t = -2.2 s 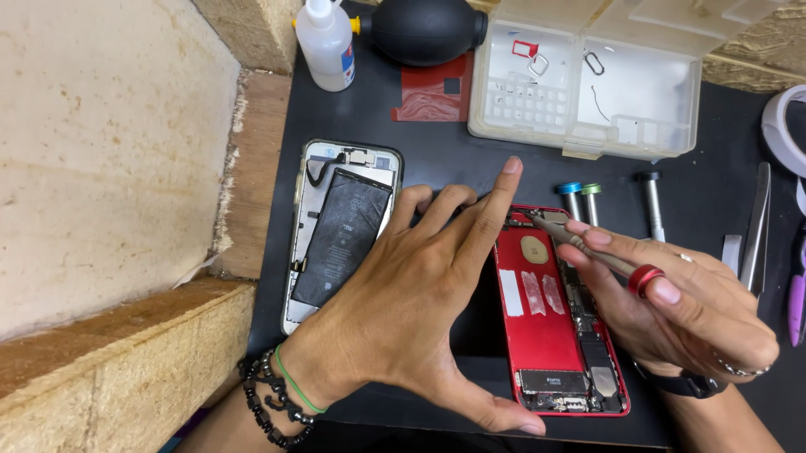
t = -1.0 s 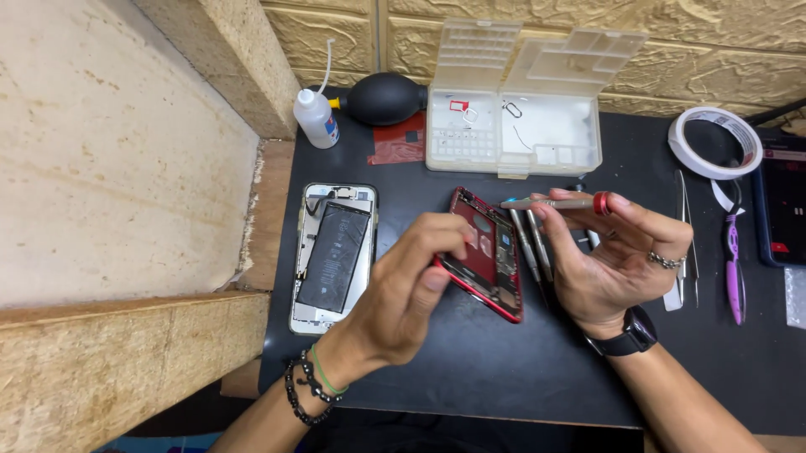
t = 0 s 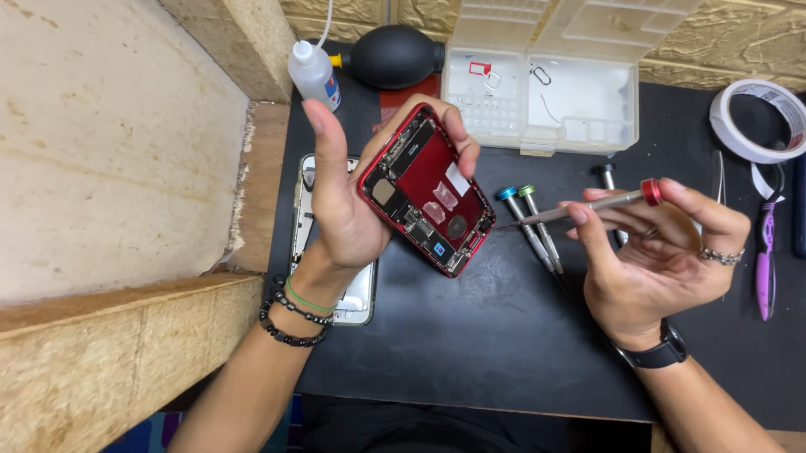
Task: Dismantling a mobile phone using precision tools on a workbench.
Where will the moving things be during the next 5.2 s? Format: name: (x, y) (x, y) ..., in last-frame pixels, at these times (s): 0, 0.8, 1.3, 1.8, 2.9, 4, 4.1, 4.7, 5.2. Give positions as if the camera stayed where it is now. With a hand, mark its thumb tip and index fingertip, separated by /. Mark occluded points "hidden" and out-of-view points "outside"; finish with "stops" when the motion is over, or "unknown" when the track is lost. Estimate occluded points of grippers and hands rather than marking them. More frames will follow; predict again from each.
red phone housing: (428, 191) (430, 183) (432, 181) (440, 193) (459, 216) (472, 239) (473, 241) (477, 252) (481, 251)
red-capped screwdriver: (582, 209) (564, 212) (575, 211) (579, 211) (561, 204) (605, 172) (586, 197) (595, 211) (608, 204)
blue-capped screwdriver: (531, 237) (531, 237) (531, 237) (531, 237) (531, 237) (531, 237) (531, 237) (546, 214) (551, 216)
green-capped screwdriver: (544, 235) (544, 235) (544, 235) (544, 235) (544, 235) (544, 235) (544, 235) (560, 219) (562, 218)
left hand: (303, 112)/(459, 144) (393, 115)/(435, 113) (506, 232)/(400, 84) (475, 284)/(421, 106) (489, 293)/(438, 140) (461, 303)/(459, 163) (463, 301)/(449, 166) (489, 306)/(440, 201) (479, 309)/(434, 210)
right hand: (577, 201)/(668, 194) (560, 207)/(632, 193) (567, 206)/(643, 188) (573, 207)/(644, 188) (555, 205)/(600, 162) (607, 172)/(608, 134) (562, 198)/(562, 164) (555, 223)/(562, 182) (581, 200)/(578, 168)

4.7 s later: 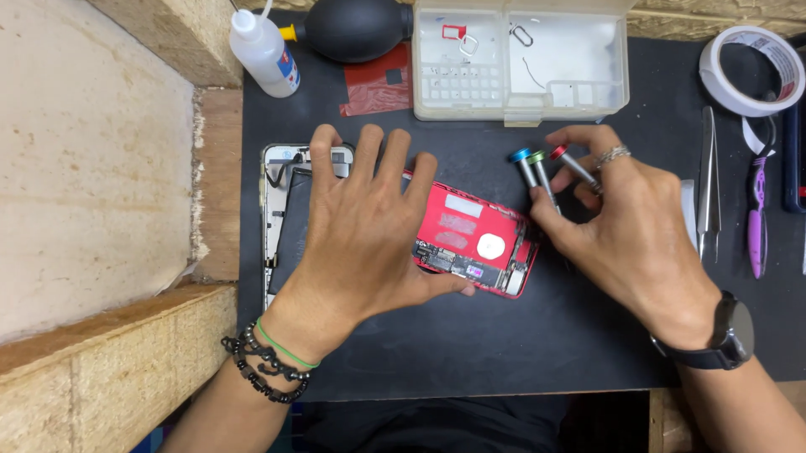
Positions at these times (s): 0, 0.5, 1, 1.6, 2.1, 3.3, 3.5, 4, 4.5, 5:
red phone housing: (458, 235) (463, 233) (455, 235) (465, 266) (473, 243) (487, 257) (490, 257) (485, 259) stops
red-capped screwdriver: (587, 179) (600, 170) (594, 176) (587, 172) (593, 172) (570, 167) (563, 187) (557, 208) (522, 235) (506, 250)
blue-capped screwdriver: (533, 186) (542, 213) stops
green-capped screwdriver: (548, 191) (538, 207) stops
left hand: (475, 291)/(412, 181) (465, 294)/(407, 192) (465, 275)/(390, 203) (487, 318)/(418, 241) (519, 274)/(427, 212) (473, 374)/(478, 156) (460, 373)/(471, 160) (462, 369)/(474, 161) (461, 371)/(467, 161) (464, 368)/(464, 160)
right hand: (543, 195)/(549, 148) (571, 168)/(566, 131) (541, 189)/(556, 134) (545, 188)/(555, 127) (534, 184)/(562, 125) (584, 151)/(653, 140) (566, 177)/(647, 183) (586, 235)/(577, 210) (514, 252)/(561, 274) (481, 263)/(513, 264)

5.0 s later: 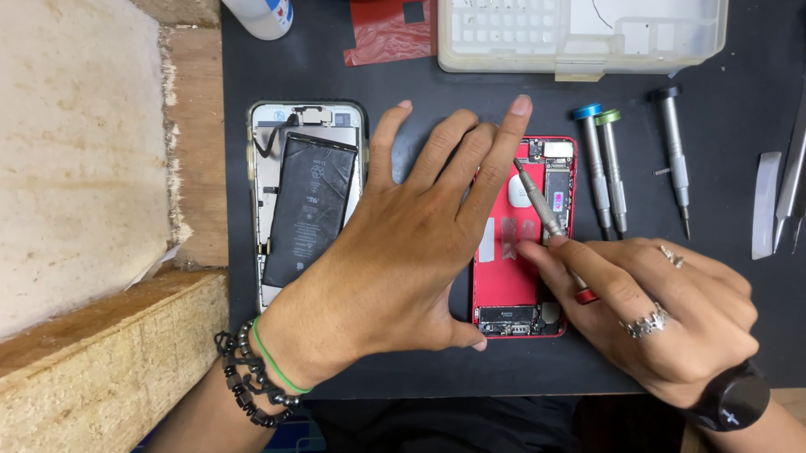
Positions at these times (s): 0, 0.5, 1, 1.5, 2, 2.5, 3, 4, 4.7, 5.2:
red-capped screwdriver: (552, 229) (532, 233) (523, 232) (521, 234) (522, 234) (521, 235) (520, 235) (520, 236) stops
right hand: (517, 241)/(560, 248) (514, 294)/(529, 258) (519, 305)/(524, 269) (517, 303)/(516, 275) (518, 312)/(516, 281) (516, 308)/(514, 279) (513, 310)/(513, 281) (513, 310)/(515, 283) (509, 308)/(522, 284) (537, 308)/(534, 277)

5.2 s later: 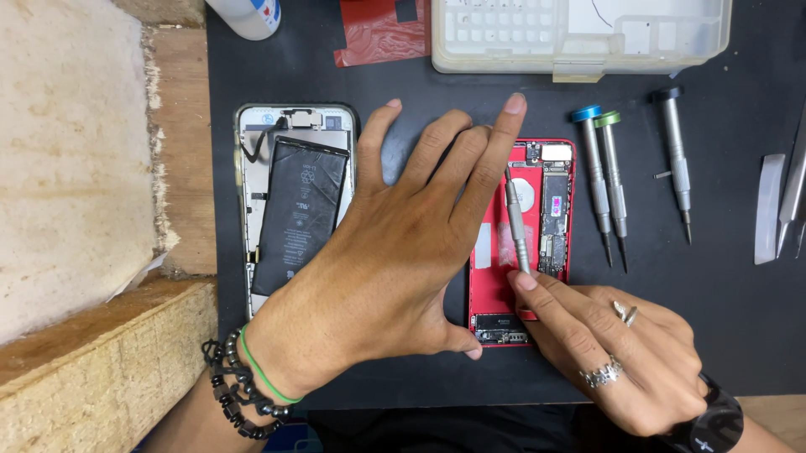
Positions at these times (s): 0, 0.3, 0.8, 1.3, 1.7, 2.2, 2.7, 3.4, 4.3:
red-capped screwdriver: (519, 240) (520, 239) (536, 231) (540, 231) (541, 230) (539, 232) (535, 231) (538, 231) (544, 233)
right hand: (531, 310)/(528, 279) (523, 306)/(524, 270) (526, 235)/(540, 236) (532, 226)/(550, 235) (527, 222)/(553, 232) (527, 223)/(549, 221) (529, 222)/(539, 225) (526, 224)/(541, 227) (533, 227)/(555, 223)

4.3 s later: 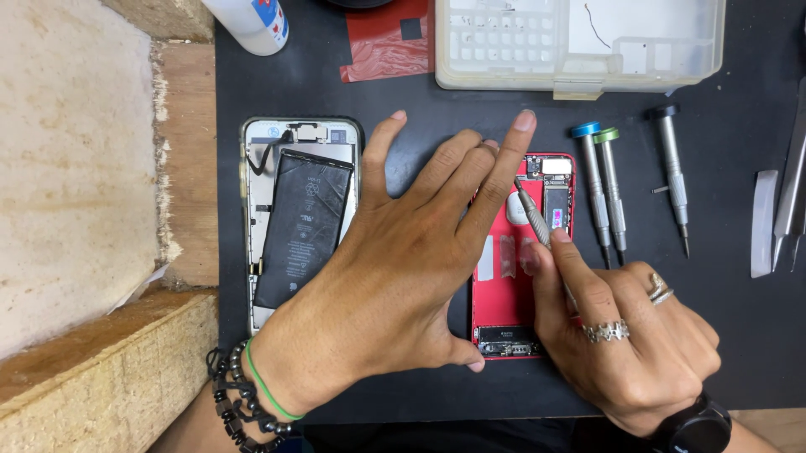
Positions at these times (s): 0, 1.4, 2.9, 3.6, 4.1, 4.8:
red-capped screwdriver: (547, 245) (547, 247) (537, 241) stops
left hand: (479, 384)/(522, 128) (479, 383)/(520, 128) (467, 383)/(486, 181) stops
right hand: (536, 239)/(557, 236) (536, 234)/(554, 234) (526, 347)/(538, 276) (522, 345)/(530, 281) stops

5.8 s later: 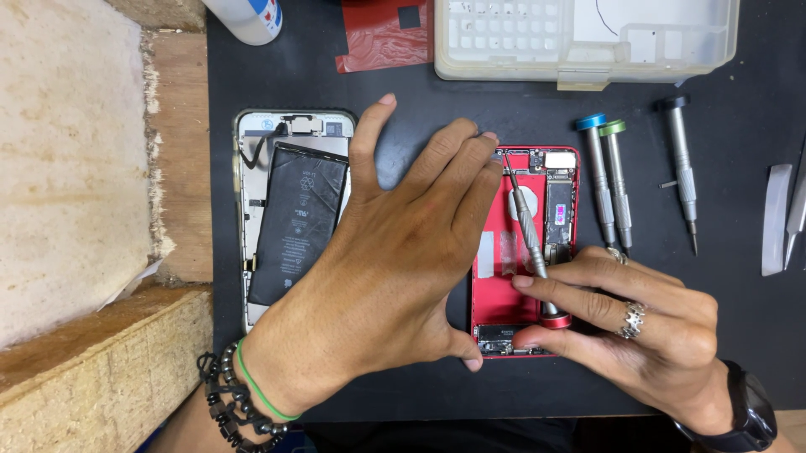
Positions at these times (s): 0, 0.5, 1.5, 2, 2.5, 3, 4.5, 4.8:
red-capped screwdriver: (530, 238) (529, 239) (528, 241) (530, 243) (528, 243) (548, 237) (554, 234) (555, 234)
right hand: (517, 348)/(529, 279) (515, 334)/(533, 292) (504, 322)/(545, 290) (530, 318)/(536, 291) (499, 317)/(539, 282) (549, 261)/(562, 254) (564, 242)/(575, 243) (562, 243)/(576, 241)

